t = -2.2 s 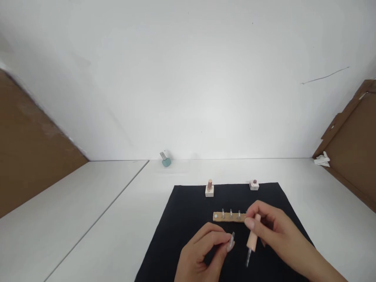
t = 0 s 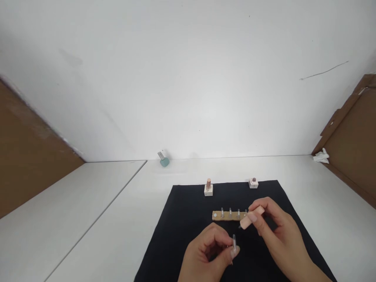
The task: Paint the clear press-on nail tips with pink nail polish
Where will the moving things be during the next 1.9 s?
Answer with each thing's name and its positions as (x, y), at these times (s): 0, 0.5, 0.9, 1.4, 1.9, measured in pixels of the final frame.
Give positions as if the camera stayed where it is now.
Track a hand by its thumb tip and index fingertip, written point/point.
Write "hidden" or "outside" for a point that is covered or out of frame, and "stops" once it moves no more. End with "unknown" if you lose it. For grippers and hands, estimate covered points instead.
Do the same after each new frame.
clear nail tip on small holder: (234, 244) (237, 247) (238, 250) stops
pink nail polish brush cap: (251, 218) (252, 217) (252, 217) (252, 221) (249, 236)
left hand: (236, 247)/(232, 252) (235, 251)/(236, 257) stops
right hand: (248, 211)/(248, 218) (249, 208)/(250, 219) (248, 207)/(249, 218) (247, 210)/(250, 222) (242, 220)/(250, 234)

